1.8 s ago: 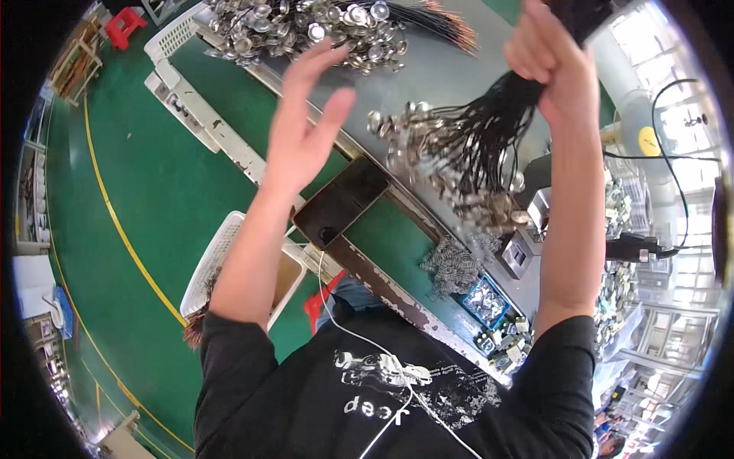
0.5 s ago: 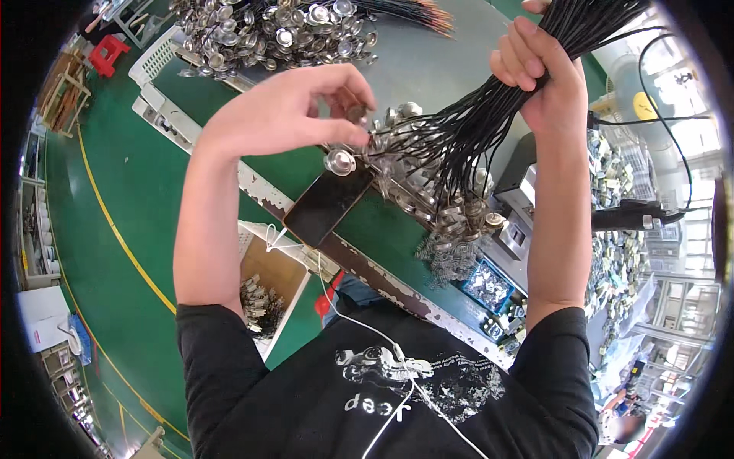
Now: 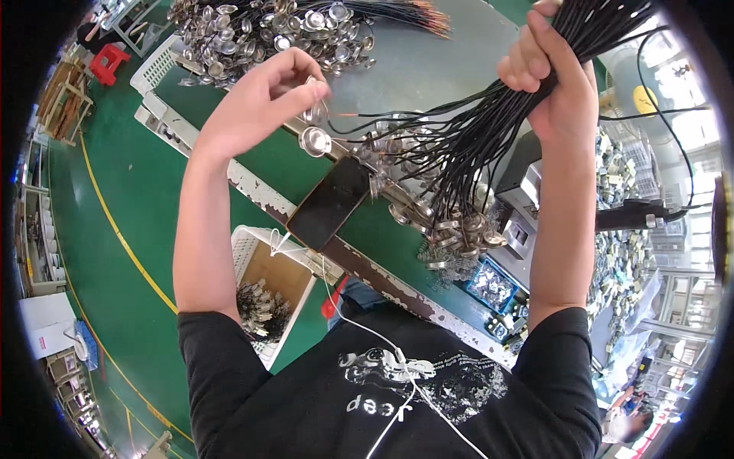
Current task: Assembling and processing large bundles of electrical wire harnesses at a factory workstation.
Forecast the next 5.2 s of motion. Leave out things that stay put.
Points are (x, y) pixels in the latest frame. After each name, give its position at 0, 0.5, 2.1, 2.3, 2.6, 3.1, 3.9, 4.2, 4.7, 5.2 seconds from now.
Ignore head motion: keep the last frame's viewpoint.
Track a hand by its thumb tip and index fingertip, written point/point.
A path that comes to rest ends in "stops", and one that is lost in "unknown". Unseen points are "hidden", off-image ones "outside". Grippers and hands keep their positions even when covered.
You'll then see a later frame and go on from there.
bundle of black wires with metal caps and orange tips: (528, 85) (539, 91) (537, 91) (531, 89) (531, 86) (492, 65) (488, 87) (502, 80) (493, 76) (471, 69)
left hand: (321, 93)/(320, 83) (313, 102)/(311, 103) (322, 88)/(334, 72) (400, 121)/(404, 121) (435, 128)/(442, 109) (441, 120)/(444, 73) (390, 89)/(403, 90) (315, 110)/(346, 86) (359, 114)/(361, 90) (472, 9)/outside
right hand: (537, 21)/(535, 9) (573, 34)/(568, 16) (568, 22)/outside (561, 22)/outside (558, 30)/outside outside (484, 42)/(492, 40) (506, 31)/(510, 20) (457, 71)/(461, 52) (426, 96)/(422, 85)

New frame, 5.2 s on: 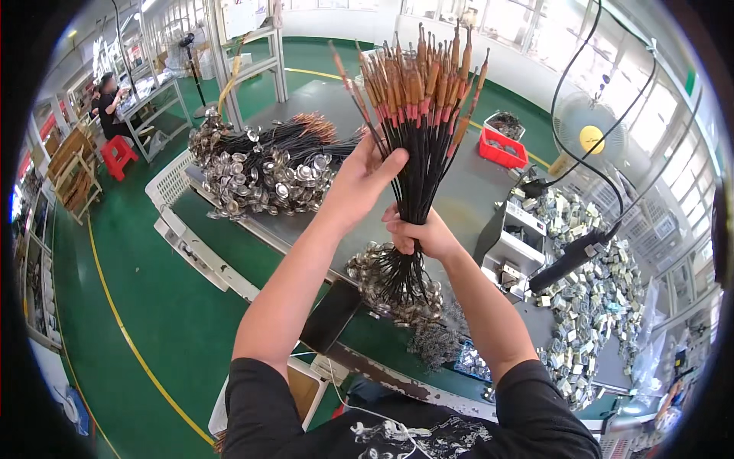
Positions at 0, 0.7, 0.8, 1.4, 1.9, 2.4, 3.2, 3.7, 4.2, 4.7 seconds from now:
bundle of black wires with metal caps and orange tips: (414, 201) (419, 205) (418, 203) (426, 200) (419, 220) (432, 215) (470, 199) (466, 175) (459, 189) (454, 192)
single black wire with orange tip: hidden (392, 178) (391, 176) (359, 183) (308, 163) (304, 177) (308, 188) (239, 164) (378, 205) (380, 203)
left hand: (403, 159)/(391, 128) (398, 146)/(400, 136) (391, 142)/(399, 132) (323, 110)/(343, 111) (168, 102)/(191, 83) (148, 135)/(171, 118) (162, 160)/(178, 159) (130, 143)/(150, 114) (366, 219)/(380, 199) (368, 218)/(373, 209)
right hand: (388, 228)/(384, 219) (395, 228)/(382, 215) (396, 227)/(382, 214) (403, 190)/(403, 187) (397, 209)/(393, 211) (403, 224)/(402, 214) (450, 221)/(448, 211) (440, 167)/(441, 165) (424, 183)/(419, 164) (417, 184)/(418, 184)

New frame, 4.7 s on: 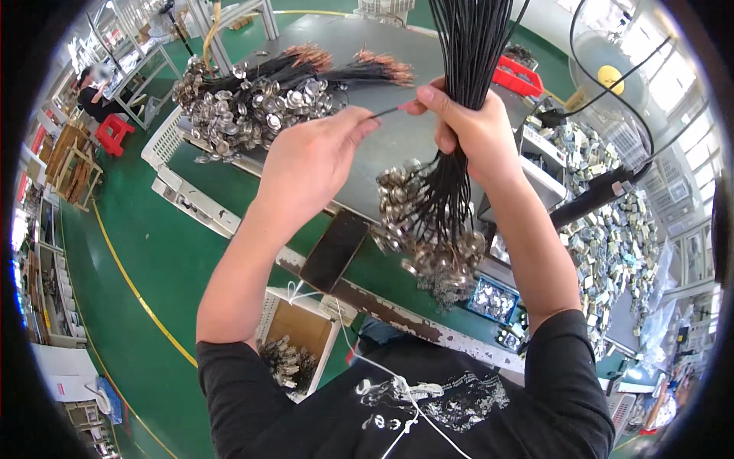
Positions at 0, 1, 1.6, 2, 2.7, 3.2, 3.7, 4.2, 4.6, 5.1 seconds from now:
bundle of black wires with metal caps and orange tips: (463, 101) (417, 105) (444, 114) (465, 112) (425, 130) (429, 141) (427, 144) (410, 123) (365, 159) (370, 192)
single black wire with orange tip: (376, 115) (363, 105) hidden hidden hidden hidden hidden hidden hidden hidden
left hand: (362, 133)/(368, 121) (364, 4)/(377, 9) (373, 95)/(372, 85) (376, 141)/(404, 153) (417, 67)/(402, 36) (405, 64)/(396, 40) (398, 67)/(392, 41) (341, 87)/(328, 48) (180, 198)/(179, 190) (295, 247)/(289, 238)
right hand: (418, 90)/(420, 93) (386, 99)/(386, 94) (413, 92)/(411, 89) (455, 77)/(451, 70) (409, 174)/(402, 167) (415, 183)/(400, 177) (419, 185)/(393, 179) (393, 148)/(379, 134) (381, 156)/(364, 148) (389, 184)/(371, 178)

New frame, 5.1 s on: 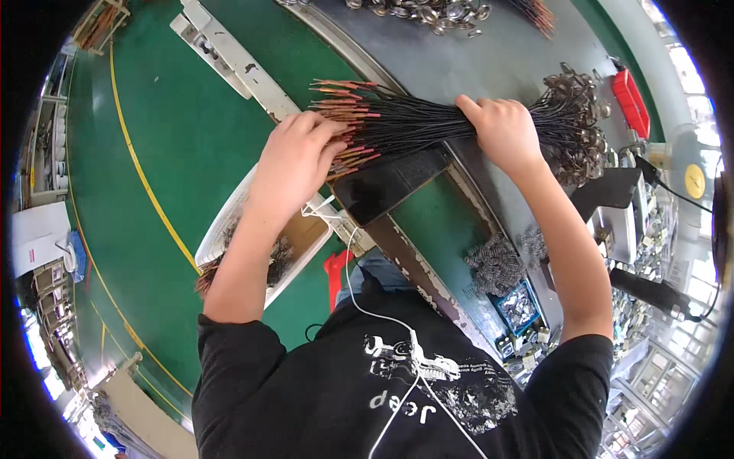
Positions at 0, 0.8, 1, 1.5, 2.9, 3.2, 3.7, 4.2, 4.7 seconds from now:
left hand: (340, 146)/(337, 131) (344, 147)/(345, 138) (342, 139)/(343, 130) (340, 133)/(339, 123) (354, 102)/(356, 95) (344, 97)/(342, 92) (360, 101)/(358, 96) (395, 99)/(390, 93) (427, 99)/(423, 91)
right hand: (484, 124)/(469, 106) (488, 139)/(468, 105) (488, 138)/(468, 105) (489, 135)/(470, 107) (474, 122)/(461, 100) (468, 125)/(460, 107) (465, 117)/(436, 70) (492, 119)/(464, 65) (560, 85)/(550, 74)

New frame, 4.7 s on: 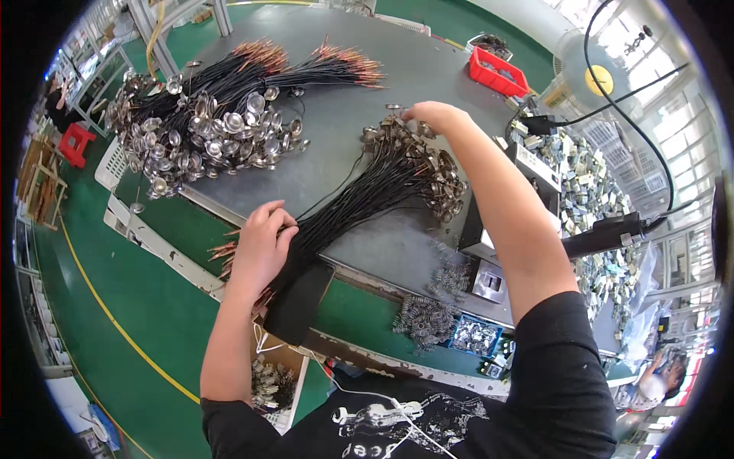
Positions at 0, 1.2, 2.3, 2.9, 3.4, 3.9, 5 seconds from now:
single black wire with orange tip: hidden (534, 117) (414, 199) (362, 249) (359, 251) (319, 281) (346, 283)
left hand: (294, 227)/(289, 223) (328, 246)/(315, 213) (357, 260)/(342, 205) (262, 233)/(282, 204) (260, 230)/(279, 228) (231, 233)/(247, 238) (274, 279)/(284, 260)
right hand: (411, 123)/(400, 119) (595, 94)/(595, 92) (523, 173)/(497, 138) (492, 300)/(478, 282) (497, 305)/(483, 283) (484, 350)/(465, 342) (369, 297)/(366, 285)

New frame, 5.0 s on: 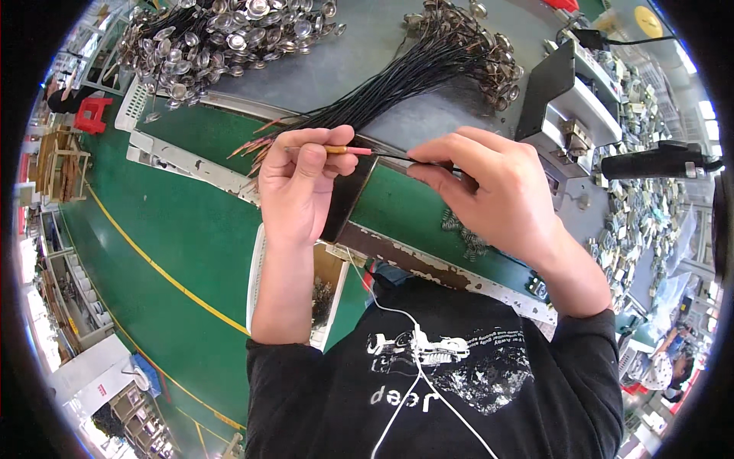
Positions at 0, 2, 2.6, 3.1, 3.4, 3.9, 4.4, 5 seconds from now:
single black wire with orange tip: (396, 154) (466, 178) (359, 66) (382, 57) (383, 69) hidden hidden hidden
left hand: (306, 152)/(319, 130) (431, 187)/(447, 165) (314, 100)/(321, 82) (370, 74)/(367, 64) (379, 95)/(376, 78) (308, 167)/(303, 153) (276, 183)/(272, 176) (280, 186)/(275, 178)
right hand: (424, 172)/(421, 156) (486, 203)/(519, 180) (518, 84)/(544, 10) (510, 34)/outside (499, 8)/outside (401, 99)/(376, 71) (408, 101)/(379, 73) (410, 103)/(381, 75)

